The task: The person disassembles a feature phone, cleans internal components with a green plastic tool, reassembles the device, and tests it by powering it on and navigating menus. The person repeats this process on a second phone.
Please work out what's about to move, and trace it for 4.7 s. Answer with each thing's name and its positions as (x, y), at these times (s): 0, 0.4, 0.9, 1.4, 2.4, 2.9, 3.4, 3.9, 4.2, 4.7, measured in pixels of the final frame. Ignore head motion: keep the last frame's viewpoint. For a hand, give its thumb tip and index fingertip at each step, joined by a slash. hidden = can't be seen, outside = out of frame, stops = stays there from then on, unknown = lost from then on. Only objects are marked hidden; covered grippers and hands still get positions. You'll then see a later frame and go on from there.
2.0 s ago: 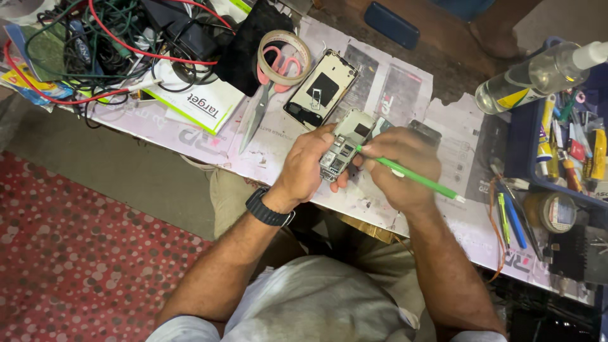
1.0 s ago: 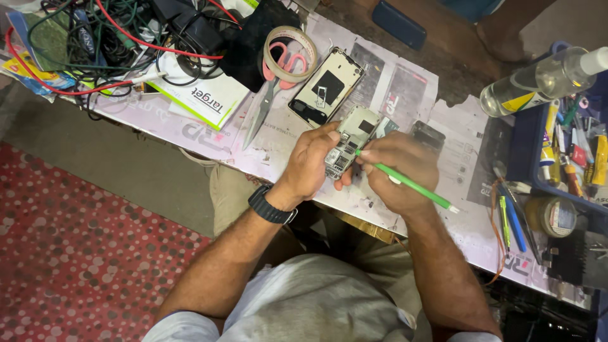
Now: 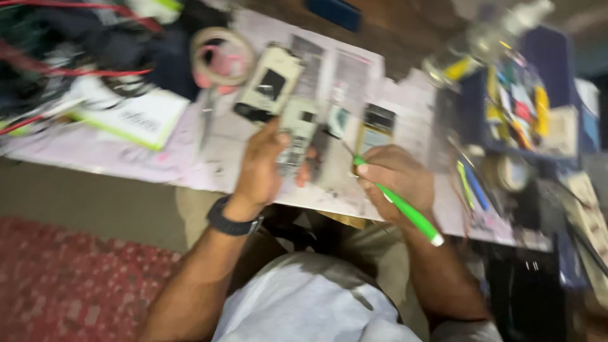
feature phone with grey open back: (297, 136) (298, 133) (294, 130) (293, 118) (255, 166) (278, 152) stops
green plastic tool: (399, 203) (437, 189) (435, 182) stops
small SIM card: hidden hidden hidden hidden (363, 164) (364, 173) (360, 187) (356, 195) (355, 195) (355, 201)
left hand: (283, 134)/(305, 125) (292, 142)/(307, 121) (277, 124)/(301, 112) (277, 124)/(297, 108) (320, 176)/(318, 162) (311, 210)/(322, 195) (335, 201)/(341, 192) (350, 202)/(355, 188) (348, 201)/(353, 189) (350, 203)/(355, 194)
right hand: (364, 178)/(365, 171) (437, 160)/(438, 166) (306, 152)/(303, 141) (292, 145)/(293, 143) (362, 170)/(365, 157) (370, 183)/(370, 171) (370, 195)/(367, 187) (363, 199)/(363, 190) stops

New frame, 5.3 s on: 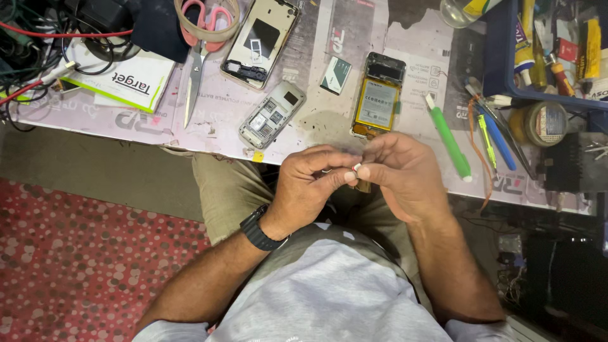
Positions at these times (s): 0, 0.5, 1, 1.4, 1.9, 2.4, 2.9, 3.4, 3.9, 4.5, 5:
left hand: (353, 175)/(358, 163) (345, 170)/(349, 153) (348, 170)/(349, 156) (349, 171)/(349, 171) (344, 178)/(344, 173) (345, 175)/(341, 175) (344, 174)/(340, 173) (349, 176)/(343, 178) (342, 168)/(339, 173) (347, 171)/(342, 174) (315, 141)/(300, 119)
right hand: (364, 169)/(368, 150) (363, 175)/(365, 153) (362, 172)/(359, 170) (359, 176)/(357, 178) (356, 179)/(356, 180) (355, 180)/(355, 175) (355, 177)/(356, 176) (358, 181)/(360, 182) (350, 181)/(352, 177) (354, 180)/(358, 183) (361, 173)/(357, 175)

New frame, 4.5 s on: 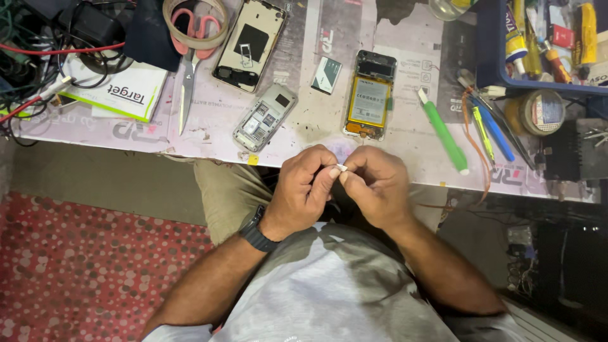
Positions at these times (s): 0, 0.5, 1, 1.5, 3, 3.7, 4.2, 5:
feature phone with grey open back: (265, 118) (265, 118) (275, 111) (324, 125) (299, 139) (307, 137) (315, 135) (320, 133)
small SIM card: (341, 167) (344, 165) (341, 164) (320, 173) (360, 137) (343, 150) (343, 147) (344, 143)
left hand: (336, 166)/(333, 170) (303, 139)/(287, 117) (273, 131)/(249, 98) (308, 128)/(304, 111) (307, 146)/(310, 124) (316, 153)/(313, 129) (321, 156)/(314, 132) (326, 156)/(317, 130)
right hand: (346, 175)/(350, 178) (353, 168)/(349, 170) (351, 167)/(348, 167) (333, 179)/(326, 178) (370, 144)/(369, 135) (353, 156)/(355, 149) (354, 152)/(358, 143) (349, 147)/(359, 137)

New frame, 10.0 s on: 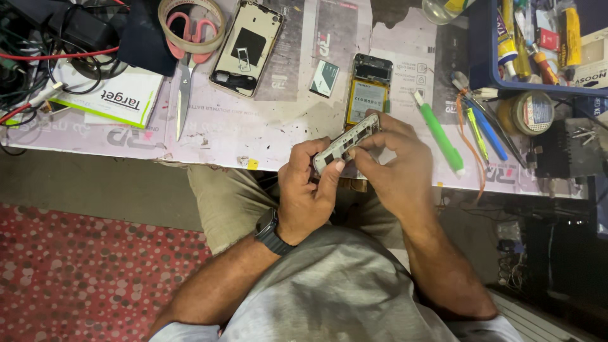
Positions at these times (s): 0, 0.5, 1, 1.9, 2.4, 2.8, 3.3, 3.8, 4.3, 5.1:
feature phone with grey open back: (346, 143) (347, 145) (346, 141) (341, 146) (267, 129) (274, 102) (282, 104) (280, 107) (275, 106) (284, 109)
small white and green phone battery: (324, 78) (324, 78) (324, 78) (324, 78) (324, 78) (317, 88) (271, 116) (276, 134) hidden hidden
left hand: (340, 161)/(327, 145) (341, 163)/(328, 145) (337, 158)/(324, 140) (323, 156)/(318, 135) (264, 132)/(277, 111) (253, 94)/(286, 92) (245, 88)/(293, 101) (269, 99)/(298, 114) (273, 107)/(271, 90) (291, 122)/(284, 98)
right hand: (358, 154)/(362, 145) (357, 154)/(358, 147) (353, 155)/(358, 146) (376, 147)/(385, 110) (333, 151)/(329, 145) (315, 92)/(315, 56) (290, 115)/(288, 97) (283, 123)/(288, 107) (289, 137)/(289, 118) (305, 127)/(302, 119)

